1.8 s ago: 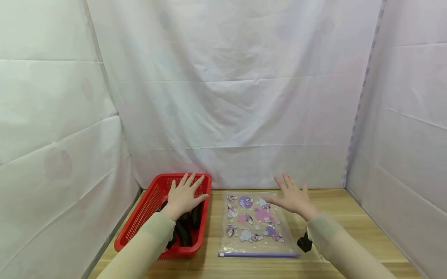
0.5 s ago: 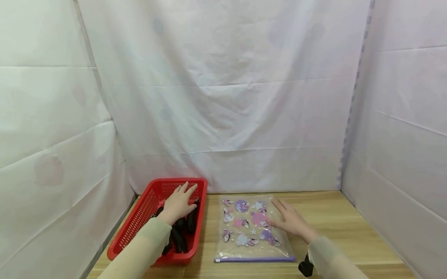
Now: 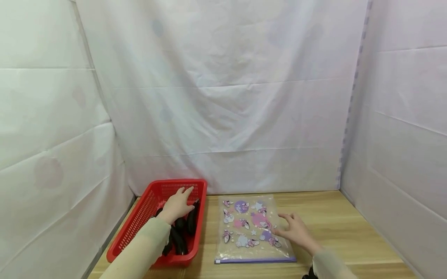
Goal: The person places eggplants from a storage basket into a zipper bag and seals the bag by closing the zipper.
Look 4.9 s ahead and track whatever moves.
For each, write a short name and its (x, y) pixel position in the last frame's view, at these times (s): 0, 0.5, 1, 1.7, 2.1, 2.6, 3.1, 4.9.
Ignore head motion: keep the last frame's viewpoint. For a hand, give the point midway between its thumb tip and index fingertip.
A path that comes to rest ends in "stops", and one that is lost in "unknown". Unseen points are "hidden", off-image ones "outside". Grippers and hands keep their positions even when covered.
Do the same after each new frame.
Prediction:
left hand: (193, 199) (195, 200) (195, 201) (196, 206) (197, 206) (198, 208) (198, 211) (198, 213)
right hand: (276, 225) (277, 238) (279, 254) (279, 258) (280, 260) stops

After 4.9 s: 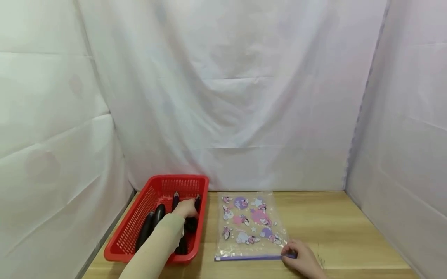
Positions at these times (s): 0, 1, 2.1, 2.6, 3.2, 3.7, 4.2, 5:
dark purple eggplant: (193, 215) (193, 215) (192, 212) (191, 210) (190, 208) (190, 207) (189, 206) (193, 208)
left hand: (197, 211) (196, 215) (195, 212) (195, 209) (193, 206) (192, 204) (191, 201) (195, 203)

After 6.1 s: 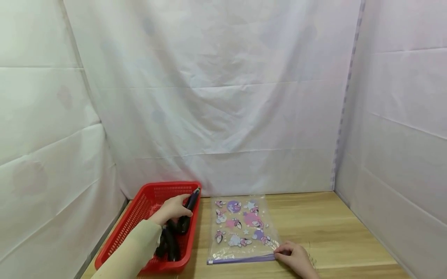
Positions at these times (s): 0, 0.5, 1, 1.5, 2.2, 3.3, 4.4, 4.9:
dark purple eggplant: (188, 211) (190, 211) (190, 211) (193, 212) (202, 215) (212, 222) (225, 242) (233, 255)
left hand: (190, 206) (193, 205) (194, 206) (198, 207) (208, 209) (218, 216) (232, 238) (240, 254)

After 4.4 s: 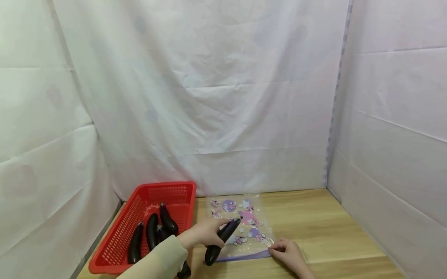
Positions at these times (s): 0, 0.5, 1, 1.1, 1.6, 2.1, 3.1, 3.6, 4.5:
dark purple eggplant: (221, 240) (229, 253) (237, 262) (237, 262) (241, 264) (243, 264) (244, 263) (246, 262) (251, 257)
left hand: (227, 236) (236, 252) (243, 262) (244, 262) (248, 266) (250, 266) (249, 267) (250, 266) (252, 263)

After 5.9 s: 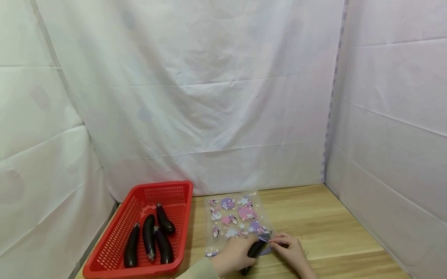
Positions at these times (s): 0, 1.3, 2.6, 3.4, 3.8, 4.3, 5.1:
dark purple eggplant: (255, 250) (257, 247) (265, 237) (264, 229) (264, 223) stops
left hand: (259, 254) (258, 272) (271, 265) (270, 257) (269, 251) (266, 244) (265, 253)

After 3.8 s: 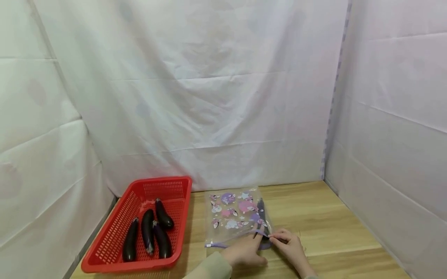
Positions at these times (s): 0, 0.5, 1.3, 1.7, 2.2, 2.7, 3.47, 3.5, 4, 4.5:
left hand: (267, 247) (264, 240) (263, 249) (261, 261) (255, 264) (229, 234) (176, 187) (175, 187) (165, 192) (164, 209)

